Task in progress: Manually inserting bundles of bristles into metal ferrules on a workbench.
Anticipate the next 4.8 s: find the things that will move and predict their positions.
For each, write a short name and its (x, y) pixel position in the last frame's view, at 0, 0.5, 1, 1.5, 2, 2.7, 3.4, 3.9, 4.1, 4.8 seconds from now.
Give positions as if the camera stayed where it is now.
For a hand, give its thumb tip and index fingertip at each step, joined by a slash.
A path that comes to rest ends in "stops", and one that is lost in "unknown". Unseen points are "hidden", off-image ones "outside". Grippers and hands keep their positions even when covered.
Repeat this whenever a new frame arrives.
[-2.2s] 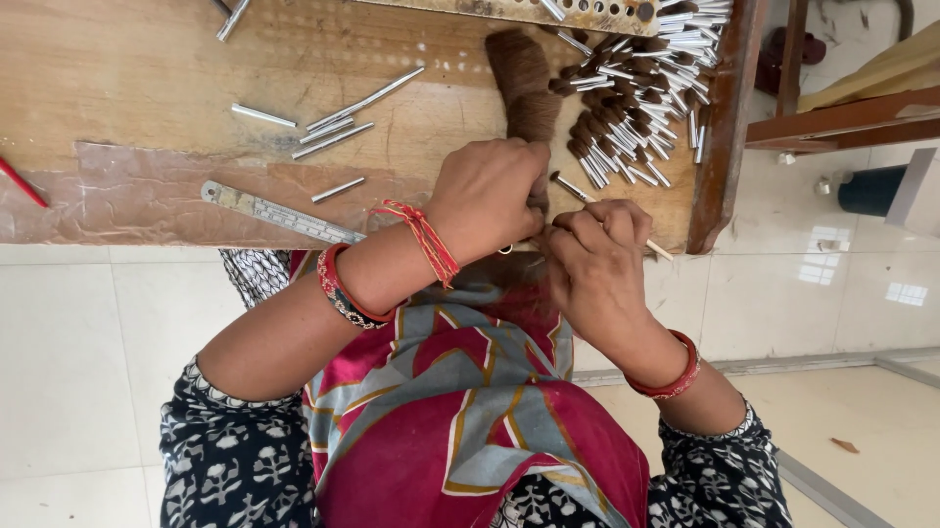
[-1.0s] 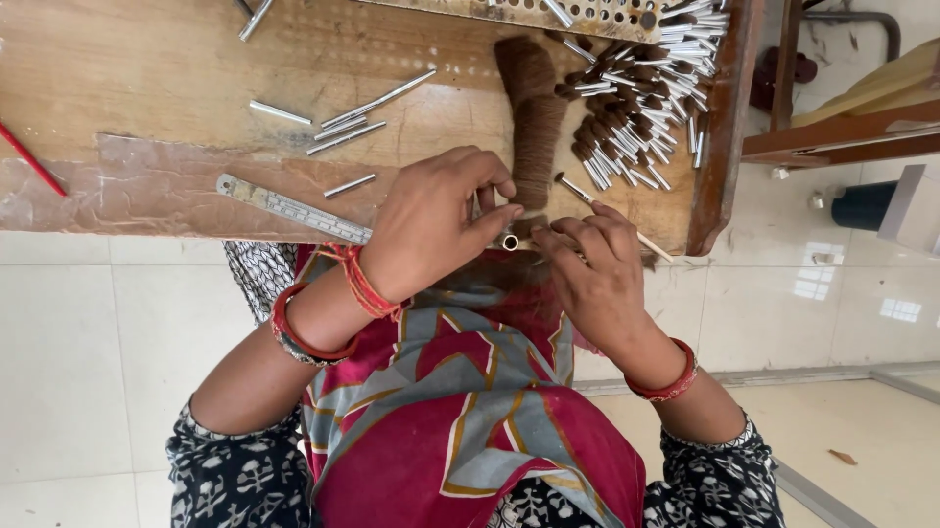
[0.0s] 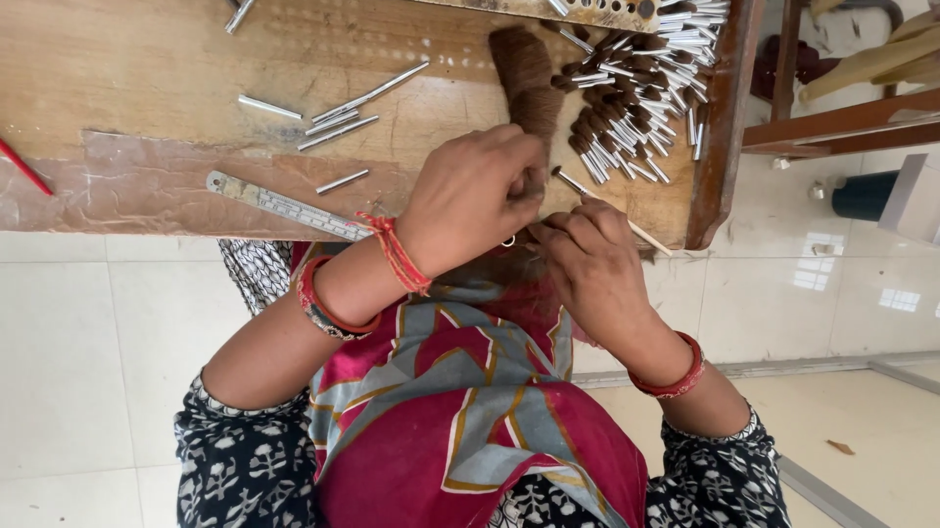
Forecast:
small tuft of brown bristles: (529, 233) (516, 260) (514, 291) (520, 286) (532, 244) (541, 251) hidden hidden hidden hidden
left hand: (531, 199)/(523, 183) (496, 278)/(493, 253) (509, 291)/(507, 290) (503, 288)/(506, 289) (504, 254)/(514, 230) (502, 263)/(503, 211) (492, 272)/(481, 179) (496, 267)/(485, 231) (505, 267)/(489, 231) (502, 257)/(490, 233)
right hand: (548, 252)/(535, 226) (535, 269)/(532, 258) (521, 304)/(521, 277) (540, 290)/(533, 280) (536, 247)/(534, 233) (524, 277)/(528, 240) (514, 251)/(514, 225) (514, 247)/(508, 223) (520, 251)/(513, 224) (516, 255)/(508, 228)

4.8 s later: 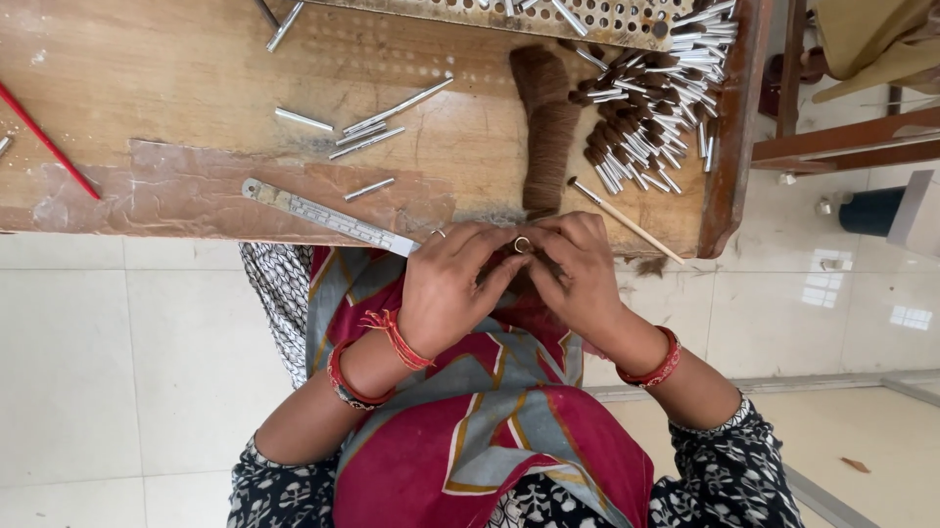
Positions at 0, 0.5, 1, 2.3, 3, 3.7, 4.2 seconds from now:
small tuft of brown bristles: hidden hidden (534, 241) (526, 283) (510, 299) (517, 280) (519, 283)
left hand: (518, 260)/(508, 236) (509, 259)/(507, 238) (519, 266)/(505, 232) (503, 286)/(507, 286) (507, 304)/(512, 306) (360, 200)/(359, 191) (346, 207)/(351, 196)
right hand: (531, 259)/(523, 233) (522, 262)/(522, 225) (538, 245)/(536, 233) (557, 288)/(553, 277) (536, 306)/(522, 289) (538, 284)/(532, 269) (539, 286)/(536, 270)

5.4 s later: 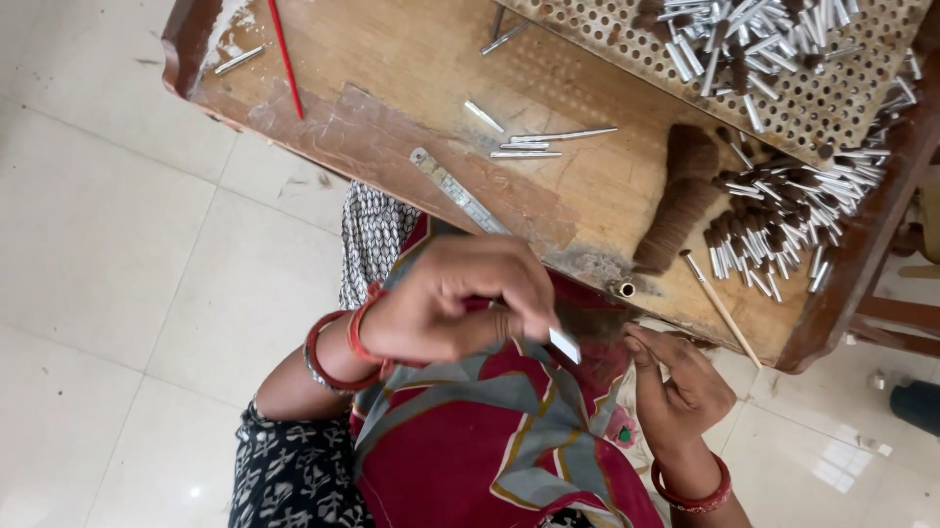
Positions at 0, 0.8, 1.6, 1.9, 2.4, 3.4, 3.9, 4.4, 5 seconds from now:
small tuft of brown bristles: (620, 329) (615, 333) (628, 342) (627, 346) (622, 341) (621, 334) (620, 330) (632, 341) (639, 333)
silver metal ferrule: (564, 345) hidden (614, 338) (616, 340) (613, 338) (624, 324) (605, 321) (618, 333) (622, 326)
left hand: (533, 329)/(537, 330) outside/(566, 520) (603, 316)/(611, 302) (602, 316)/(605, 313) (602, 317)/(604, 314) (605, 311)/(608, 302) (590, 308)/(592, 295) (602, 315)/(605, 305) (597, 315)/(601, 306)
right hand: (634, 336)/(640, 324) (628, 344)/(632, 331) (638, 351)/(644, 340) (629, 353)/(640, 343) (628, 349)/(637, 338) (632, 333)/(636, 312) (617, 352)/(644, 307) (634, 349)/(640, 327) (606, 353)/(649, 321)

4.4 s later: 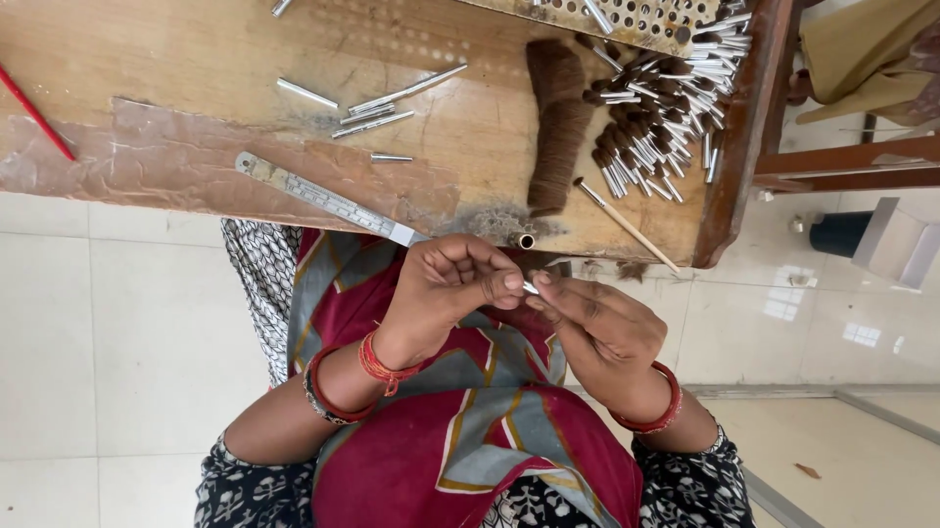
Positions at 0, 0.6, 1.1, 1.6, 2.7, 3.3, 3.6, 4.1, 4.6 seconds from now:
silver metal ferrule: (529, 287) (528, 281) (525, 280) (501, 231) (525, 243) (533, 276) (535, 279) (522, 277) (452, 267)
thin wooden-handled brush: (627, 226) (627, 226) (627, 226) (614, 256) (621, 221) stops
left hand: (505, 276)/(507, 264) (499, 279)/(500, 268) (513, 286)/(518, 265) (497, 232)/(502, 221) (519, 258)/(522, 236) (529, 291)/(528, 279) (532, 294)/(531, 278) (508, 302)/(498, 272) (382, 260)/(380, 229)
right hand: (545, 301)/(541, 280) (523, 311)/(551, 270) (533, 292)/(547, 275) (605, 248)/(610, 236) (617, 223)/(622, 204) (545, 277)/(547, 268) (549, 274)/(551, 267) (525, 289)/(531, 278) (466, 277)/(457, 257)

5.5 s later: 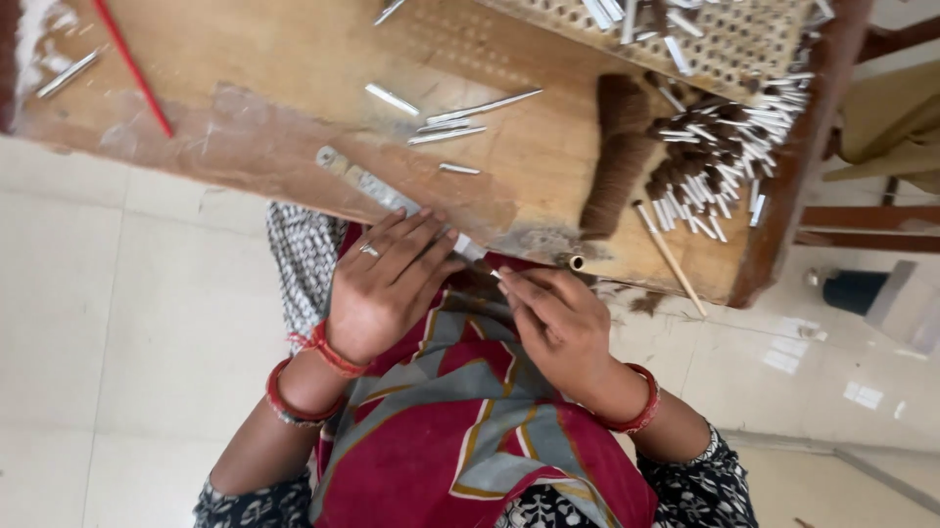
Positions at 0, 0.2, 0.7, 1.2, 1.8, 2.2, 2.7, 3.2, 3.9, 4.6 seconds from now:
silver metal ferrule: (496, 274) (598, 248) hidden hidden hidden hidden hidden hidden hidden hidden
small tuft of brown bristles: hidden hidden hidden (611, 245) (605, 246) (602, 265) (593, 271) (591, 297) (594, 299) (595, 272)
left hand: (453, 265)/(453, 234) (499, 252)/(497, 223) (597, 219)/(606, 212) (605, 216)/(613, 203) (592, 224)/(596, 206) (603, 219)/(617, 192) (571, 237)/(563, 219) (580, 317)/(582, 293) (588, 321)/(584, 316) (569, 279)/(583, 254)
right hand: (514, 290)/(509, 269) (609, 267)/(611, 244) (628, 287)/(601, 249) (631, 273)/(610, 248) (611, 257)/(611, 245) (610, 283)/(605, 268) (607, 289)/(603, 264) (595, 313)/(602, 302) (594, 317)/(598, 299) (610, 284)/(610, 278)

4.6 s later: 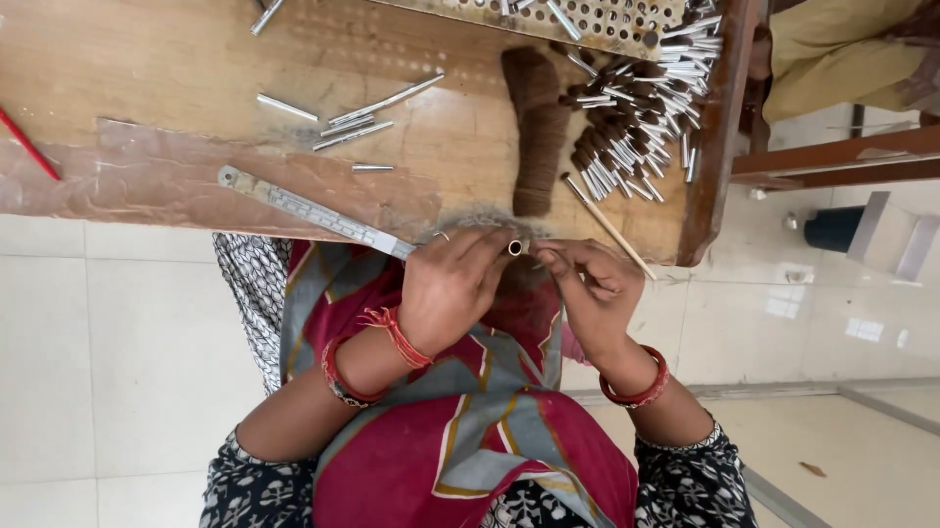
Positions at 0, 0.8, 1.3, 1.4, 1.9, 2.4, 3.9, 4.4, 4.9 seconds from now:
small brass shaping cup: (515, 246) (516, 259) (524, 266) (520, 262) (512, 242) stops
small tuft of brown bristles: (530, 248) (542, 258) hidden hidden hidden hidden (522, 246) (519, 295) (522, 289)
left hand: (501, 258)/(509, 232) (500, 268)/(510, 213) (503, 278)/(508, 206) (501, 273)/(512, 210) (498, 266)/(485, 240) (506, 263)/(491, 238) (508, 282)/(494, 247) (507, 299)/(519, 300) (498, 289)/(496, 291)
right hand: (546, 257)/(545, 252) (524, 285)/(532, 245) (520, 280)/(535, 236) (520, 276)/(523, 245) (518, 251)/(510, 228) (520, 255)/(512, 225) (541, 255)/(536, 244) (534, 299)/(530, 288) (539, 309)/(538, 302)

